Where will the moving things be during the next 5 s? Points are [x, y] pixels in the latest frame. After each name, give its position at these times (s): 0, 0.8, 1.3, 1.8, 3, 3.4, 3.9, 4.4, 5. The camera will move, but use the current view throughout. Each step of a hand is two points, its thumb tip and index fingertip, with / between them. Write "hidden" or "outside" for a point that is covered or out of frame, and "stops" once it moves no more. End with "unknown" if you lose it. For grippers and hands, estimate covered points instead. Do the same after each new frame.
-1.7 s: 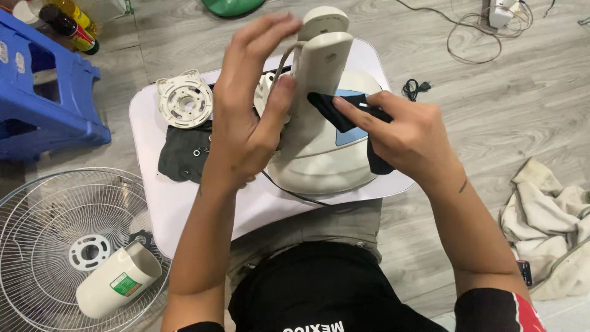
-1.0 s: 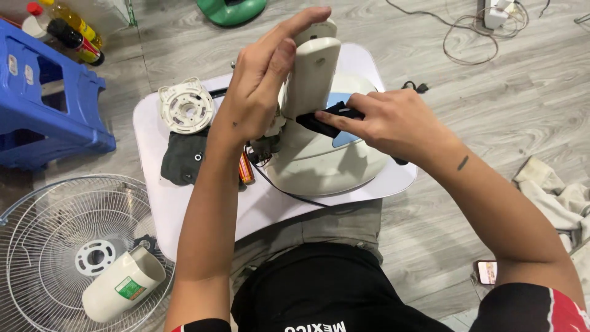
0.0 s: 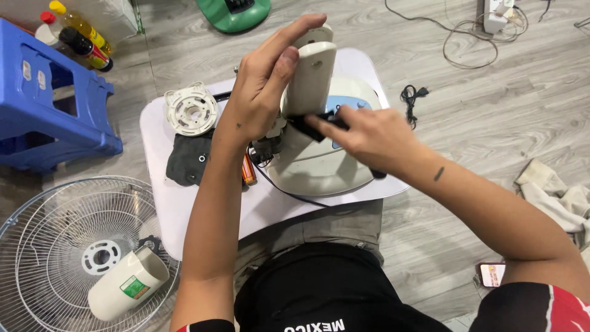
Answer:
black cleaning cloth: [313, 127] [326, 110] [316, 132] [319, 111] [340, 96] [342, 97] [346, 109] [361, 184] [377, 158]
white fan base with column: [316, 149] [318, 147] [319, 151] [321, 148] [323, 143] [329, 144] [335, 143] [349, 145] [358, 128]
fan motor with white bracket: [266, 147] [266, 147] [266, 147] [266, 147] [266, 147] [266, 147] [266, 147] [275, 138] [292, 149]
left hand: [295, 53]/[318, 19] [293, 58]/[314, 25] [294, 56]/[313, 21] [293, 62]/[314, 26] [291, 56]/[314, 22] [294, 62]/[315, 25] [299, 59]/[318, 20] [352, 35]/[344, 70] outside/[332, 38]
right hand: [333, 124]/[308, 113] [353, 103]/[320, 94] [342, 130]/[309, 116] [349, 107]/[315, 95] [355, 88]/[330, 82] [358, 86]/[333, 87] [365, 99]/[336, 94] [366, 158]/[362, 156] [383, 148]/[378, 116]

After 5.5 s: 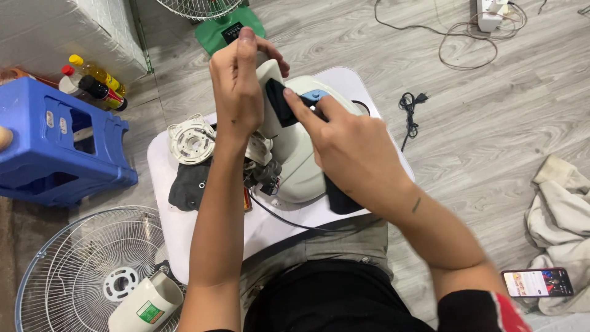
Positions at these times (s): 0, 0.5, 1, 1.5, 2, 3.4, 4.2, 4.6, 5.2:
black cleaning cloth: [284, 105] [279, 106] [351, 159] [317, 175] [279, 106] [364, 144] [341, 198] [339, 199] [343, 162]
white fan base with column: [297, 148] [289, 152] [296, 152] [285, 144] [289, 148] [295, 148] [299, 133] stops
left hand: [245, 34]/[283, 61] [246, 36]/[282, 64] [244, 35]/[280, 64] [239, 33]/[278, 61] [238, 31]/[276, 58] [230, 30]/[275, 62] [320, 172]/[325, 153] [335, 172]/[342, 178] [347, 151]/[344, 144]
right hand: [321, 128]/[289, 87] [320, 127]/[289, 84] [313, 113]/[288, 102] [301, 118]/[289, 114] [319, 129]/[286, 86] [317, 100]/[296, 96] [346, 194]/[335, 163] [350, 194]/[356, 155] [335, 199]/[349, 152]

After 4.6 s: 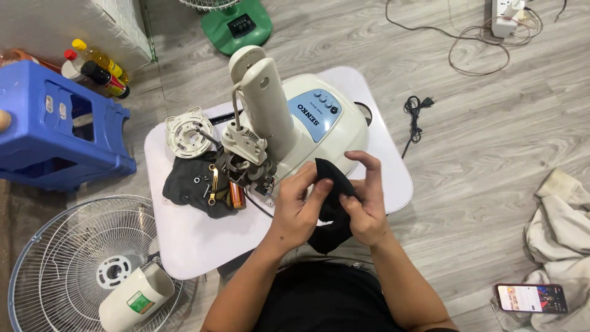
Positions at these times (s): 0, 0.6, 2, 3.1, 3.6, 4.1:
black cleaning cloth: [333, 203] [339, 167] [332, 178] [290, 112] [282, 107] [319, 91]
white fan base with column: [301, 134] [301, 134] [301, 134] [285, 146] [282, 144] [290, 141]
fan motor with white bracket: [247, 159] [247, 159] [247, 159] [255, 166] [258, 166] [260, 167]
left hand: [329, 177]/[337, 183] [342, 157]/[340, 150] [327, 165]/[344, 161] [270, 107]/[260, 59] [270, 104]/[253, 55] [276, 102]/[259, 56]
right hand: [345, 199]/[354, 160] [330, 202]/[346, 157] [335, 192]/[360, 152] [300, 153]/[282, 100] [304, 149]/[279, 91] [339, 93]/[292, 75]

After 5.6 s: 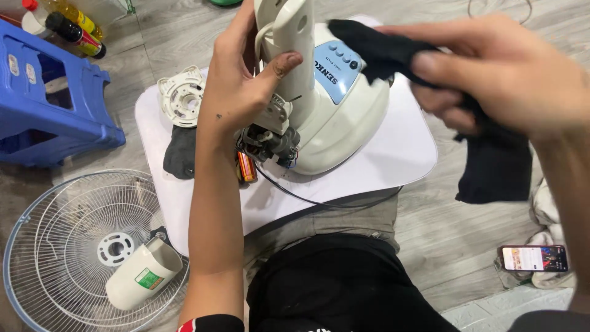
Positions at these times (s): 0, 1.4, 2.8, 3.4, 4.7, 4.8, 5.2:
black cleaning cloth: [433, 78] [353, 42] [352, 67] [331, 95] [323, 90] [342, 61] [330, 88]
white fan base with column: [319, 109] [337, 106] [335, 110] [335, 116] [328, 123] [327, 118] [332, 118]
left hand: [307, 63]/[291, 1] [306, 38]/outside [320, 54]/outside [316, 61]/[320, 0] [274, 60]/[310, 2] [272, 59]/outside [269, 50]/outside
right hand: [423, 70]/[373, 32] [369, 80]/[350, 28] [376, 87]/[362, 48] [378, 76]/[335, 79] [361, 72]/[326, 73] [369, 48]/[343, 39] [366, 73]/[330, 70]

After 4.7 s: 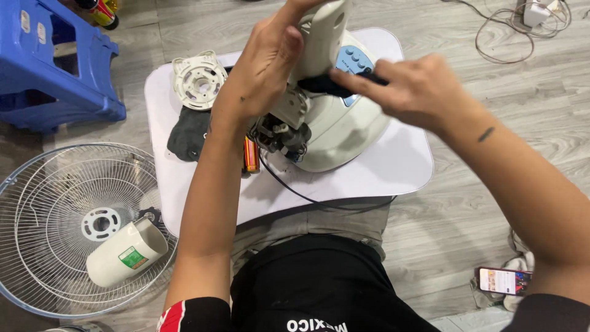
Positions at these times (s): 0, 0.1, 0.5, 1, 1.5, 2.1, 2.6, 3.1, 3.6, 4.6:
black cleaning cloth: [327, 85] [349, 59] [334, 84] [341, 88] [340, 90] [366, 69] [339, 76] [325, 116] [328, 104] [288, 195]
left hand: [294, 35]/outside [292, 34]/outside [287, 30]/outside [282, 30]/[312, 8] [284, 32]/[320, 16] [291, 35]/[324, 2] [301, 39]/[323, 6] [307, 38]/[322, 11] [299, 42]/[314, 19] [295, 200]/[294, 175]
right hand: [365, 74]/[333, 68] [376, 51]/[354, 38] [369, 75]/[337, 65] [377, 71]/[346, 71] [370, 75]/[344, 72] [381, 60]/[369, 56] [366, 62]/[347, 62] [358, 110]/[323, 103] [359, 90]/[328, 92] [306, 203]/[293, 185]

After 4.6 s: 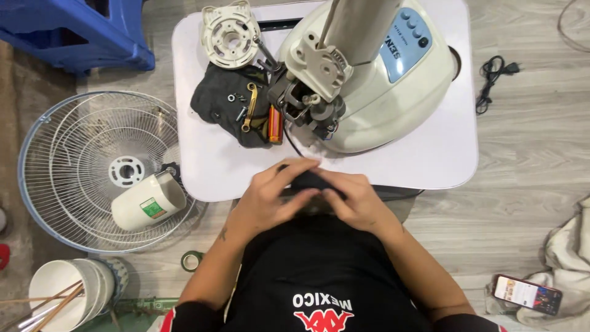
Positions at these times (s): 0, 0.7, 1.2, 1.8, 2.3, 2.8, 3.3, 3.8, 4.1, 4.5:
black cleaning cloth: [308, 183] [233, 182] [260, 191] [445, 157] [431, 140] [397, 118] [396, 117] [384, 139] [357, 123] [354, 125]
fan motor with white bracket: [309, 94] [309, 94] [309, 94] [309, 94] [309, 94] [315, 97] [319, 98] [306, 115] [301, 117] [297, 117]
thin metal rod: hidden [193, 213] [202, 239] [225, 193] [247, 151] stops
left hand: [316, 191]/[318, 164] [182, 149]/[204, 153] [213, 152]/[231, 159] [221, 131]/[209, 122] [245, 129]/[234, 108] [320, 120]/[295, 73] [318, 113]/[302, 72] [298, 124]/[292, 109] [309, 134]/[295, 116] [295, 126]/[291, 116]
right hand: [326, 192]/[314, 171] [251, 189]/[245, 162] [279, 181]/[273, 183] [493, 172]/[476, 141] [461, 151]/[472, 129] [406, 135]/[390, 130] [399, 140]/[383, 131] [370, 149]/[380, 141] [338, 126]/[346, 140] [350, 132]/[364, 137]

